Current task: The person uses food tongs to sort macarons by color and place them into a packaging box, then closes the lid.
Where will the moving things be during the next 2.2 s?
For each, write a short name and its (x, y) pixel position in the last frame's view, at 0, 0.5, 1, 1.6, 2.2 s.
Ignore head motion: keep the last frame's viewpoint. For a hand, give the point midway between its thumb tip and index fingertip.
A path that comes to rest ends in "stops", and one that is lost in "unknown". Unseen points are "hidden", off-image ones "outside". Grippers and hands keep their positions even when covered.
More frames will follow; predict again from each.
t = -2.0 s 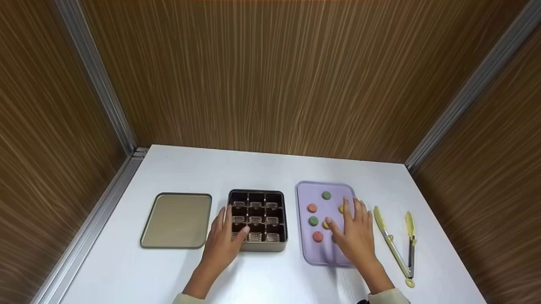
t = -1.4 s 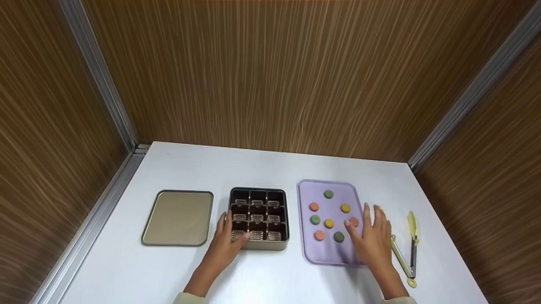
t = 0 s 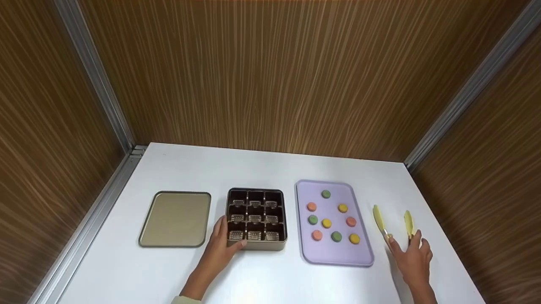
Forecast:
right hand: (410, 231) (408, 241) stops

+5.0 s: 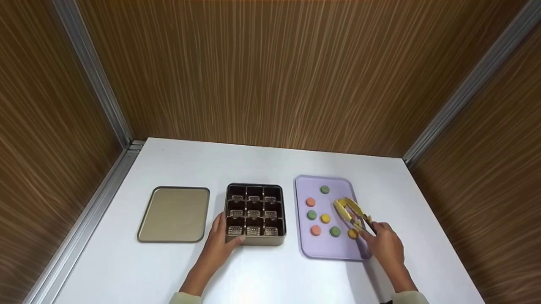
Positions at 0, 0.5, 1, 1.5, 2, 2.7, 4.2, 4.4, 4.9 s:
yellow-tipped metal tongs: (363, 224) (363, 224) (363, 224) (363, 224) (363, 223) (363, 223) (363, 223) (362, 222) (352, 216)
yellow macaron: (341, 203) (342, 203) (342, 203) (342, 203) (342, 203) (343, 203) (343, 202) (342, 201) (332, 194)
right hand: (370, 225) (370, 226) (369, 225) (369, 225) (369, 226) (368, 226) (369, 224) (368, 223) (360, 220)

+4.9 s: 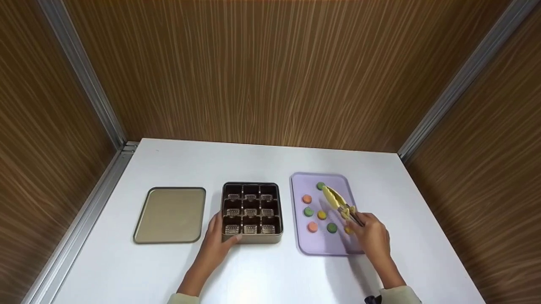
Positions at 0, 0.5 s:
yellow-tipped metal tongs: (348, 212) (330, 212)
yellow macaron: (328, 191) (308, 192)
right hand: (356, 215) (338, 216)

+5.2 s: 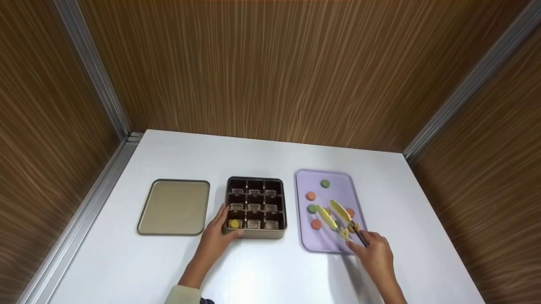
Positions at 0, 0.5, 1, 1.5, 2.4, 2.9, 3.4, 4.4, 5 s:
yellow-tipped metal tongs: (350, 231) (349, 231) (350, 231) (349, 231) (349, 231) (343, 228) (345, 229) (347, 241) (349, 243)
yellow macaron: (326, 212) (326, 212) (326, 212) (325, 212) (326, 207) (326, 215) (326, 223) stops
right hand: (358, 234) (356, 235) (357, 235) (356, 236) (357, 234) (352, 230) (351, 232) (356, 247) (358, 248)

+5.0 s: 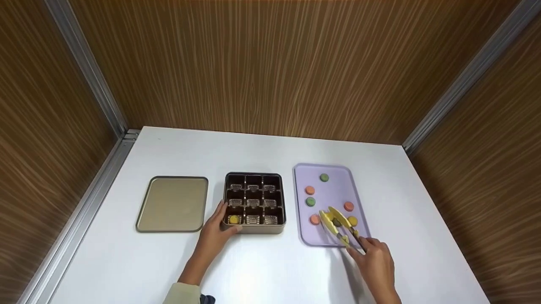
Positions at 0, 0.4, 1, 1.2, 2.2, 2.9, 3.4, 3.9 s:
yellow-tipped metal tongs: (349, 236) (345, 239) (347, 245) (349, 246) (346, 239) (331, 226) (312, 218) (288, 214)
yellow macaron: (327, 217) (326, 219) (325, 220) (324, 220) (322, 213) (305, 200) (285, 195) (260, 191)
right hand: (358, 241) (353, 244) (357, 251) (357, 251) (354, 245) (339, 231) (320, 224) (296, 217)

